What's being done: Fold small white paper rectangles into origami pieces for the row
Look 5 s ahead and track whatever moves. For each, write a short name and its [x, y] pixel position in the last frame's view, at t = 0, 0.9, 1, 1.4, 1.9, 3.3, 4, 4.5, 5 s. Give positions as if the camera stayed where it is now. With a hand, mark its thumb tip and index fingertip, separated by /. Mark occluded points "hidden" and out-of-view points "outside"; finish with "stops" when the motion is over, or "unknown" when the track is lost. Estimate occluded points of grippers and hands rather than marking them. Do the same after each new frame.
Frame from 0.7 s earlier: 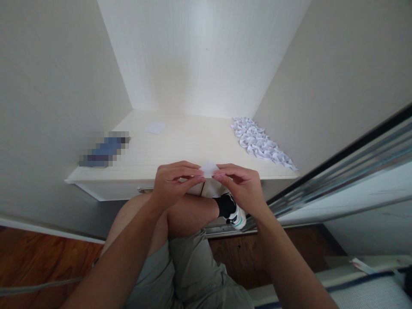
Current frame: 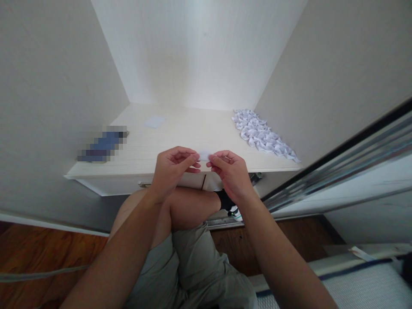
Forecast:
small folded white paper: [204, 156] [200, 150] [201, 150] [200, 151] [195, 140] [194, 151] [197, 152] [192, 152] [196, 154]
left hand: [201, 155]/[197, 155] [202, 154]/[195, 149] [202, 154]/[195, 150] [199, 152]/[186, 148] [191, 143]/[185, 143] [188, 149]/[188, 149] [191, 148]/[193, 156] [192, 148]/[190, 159] [195, 150]/[193, 161]
right hand: [208, 154]/[214, 156] [200, 153]/[205, 150] [198, 154]/[205, 149] [202, 152]/[213, 149] [197, 145]/[203, 144] [197, 153]/[196, 154] [201, 154]/[198, 159] [197, 154]/[194, 161] [198, 154]/[198, 163]

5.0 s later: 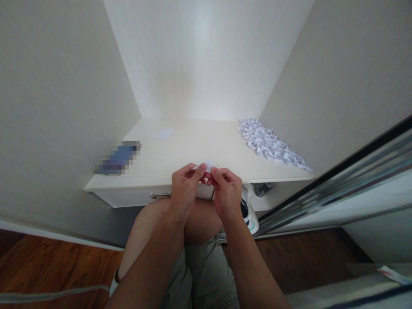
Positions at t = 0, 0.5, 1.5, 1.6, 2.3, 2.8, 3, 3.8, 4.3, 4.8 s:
small folded white paper: [209, 167] [209, 163] [208, 164] [210, 165] [215, 165] [219, 165] [220, 165] [210, 166] [208, 164] [212, 163]
left hand: [209, 163]/[206, 173] [204, 163]/[201, 157] [205, 166]/[202, 163] [203, 165]/[200, 164] [209, 168]/[206, 168] [210, 173]/[211, 173] [211, 172]/[210, 173] [202, 169]/[201, 167] [202, 168]/[199, 167] [208, 171]/[210, 168]
right hand: [212, 167]/[211, 175] [214, 164]/[216, 169] [213, 166]/[211, 165] [210, 169]/[212, 159] [214, 167]/[219, 159] [216, 163]/[221, 160] [217, 163]/[220, 160] [215, 169]/[213, 162] stops

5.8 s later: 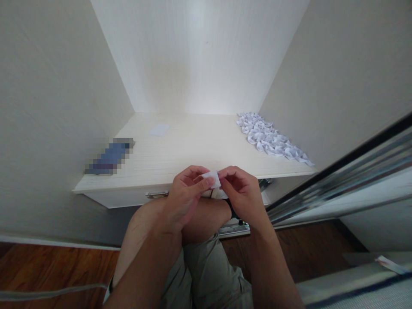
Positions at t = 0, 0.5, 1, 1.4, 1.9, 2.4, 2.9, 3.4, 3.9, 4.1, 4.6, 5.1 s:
small folded white paper: [212, 179] [213, 168] [208, 167] [210, 169] [211, 170] [214, 171] [204, 173] [208, 172] [211, 169] [206, 176] [205, 175] [208, 178]
left hand: [216, 179]/[208, 173] [215, 179]/[207, 163] [202, 172]/[206, 163] [203, 172]/[207, 170] [205, 175]/[210, 174] [208, 175]/[213, 171] [202, 168]/[204, 172] [205, 172]/[206, 178] [212, 171]/[209, 176] [215, 177]/[208, 181] [212, 175]/[204, 172] [212, 189]/[212, 173]
right hand: [217, 179]/[216, 178] [218, 170]/[218, 173] [210, 171]/[210, 172] [210, 173]/[211, 175] [210, 175]/[212, 176] [216, 172]/[216, 176] [204, 175]/[207, 178] [210, 173]/[217, 173] [214, 173]/[219, 167] [210, 172]/[210, 174] [211, 170]/[210, 180] [214, 171]/[215, 171]

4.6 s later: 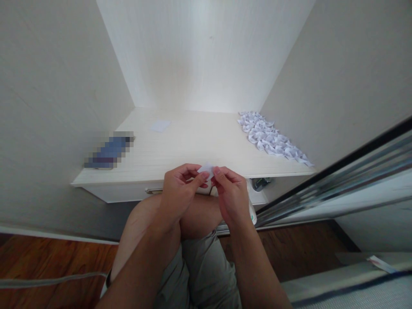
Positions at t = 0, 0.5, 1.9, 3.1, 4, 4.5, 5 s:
left hand: [213, 172]/[205, 169] [213, 185]/[214, 170] [206, 178]/[205, 175] [207, 170]/[200, 167] [206, 169]/[208, 165] [206, 171]/[205, 169] [209, 179]/[207, 173]
right hand: [213, 166]/[212, 177] [215, 168]/[216, 167] [215, 174]/[212, 178] [208, 170]/[211, 169] [209, 169]/[212, 167] [206, 171]/[209, 168] [210, 172]/[212, 171]

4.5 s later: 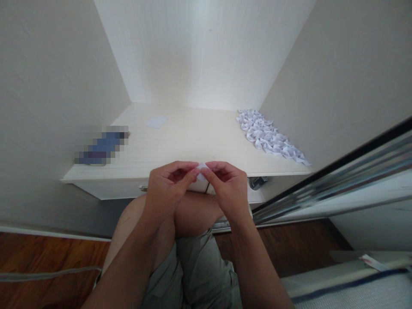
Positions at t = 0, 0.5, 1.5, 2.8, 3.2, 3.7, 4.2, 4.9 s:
small folded white paper: [202, 170] [202, 175] [204, 175] [204, 178] [203, 178] [198, 177] stops
left hand: [201, 169]/[199, 167] [203, 177]/[202, 171] [205, 181]/[206, 171] [206, 184]/[211, 178] [205, 182]/[210, 177] [204, 181]/[207, 176] stops
right hand: [200, 168]/[204, 166] [205, 170]/[206, 169] [205, 178]/[203, 172] [207, 179]/[213, 173] [208, 177]/[215, 172] [208, 176]/[207, 174] stops

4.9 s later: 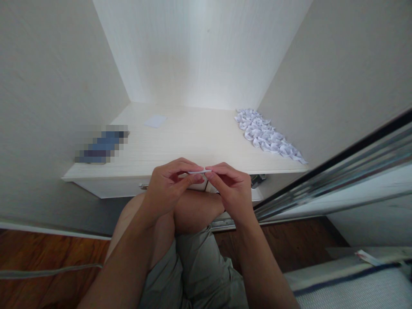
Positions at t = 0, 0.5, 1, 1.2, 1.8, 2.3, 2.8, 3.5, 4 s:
small folded white paper: [198, 173] [201, 168] [203, 169] [204, 171] [202, 173] [202, 174] [201, 167] [214, 131] [205, 121]
left hand: [204, 176]/[205, 171] [204, 171]/[201, 164] [202, 169]/[202, 168] [203, 171]/[203, 171] [202, 173]/[203, 172] [205, 172]/[203, 174] [204, 165]/[201, 167] [216, 134]/[215, 130] [208, 120]/[207, 119]
right hand: [206, 173]/[204, 171] [204, 170]/[205, 168] [203, 172]/[205, 168] [203, 172]/[202, 170] [204, 174]/[202, 173] [204, 174]/[204, 175] [202, 165]/[202, 172] [215, 135]/[215, 131] [205, 118]/[208, 119]

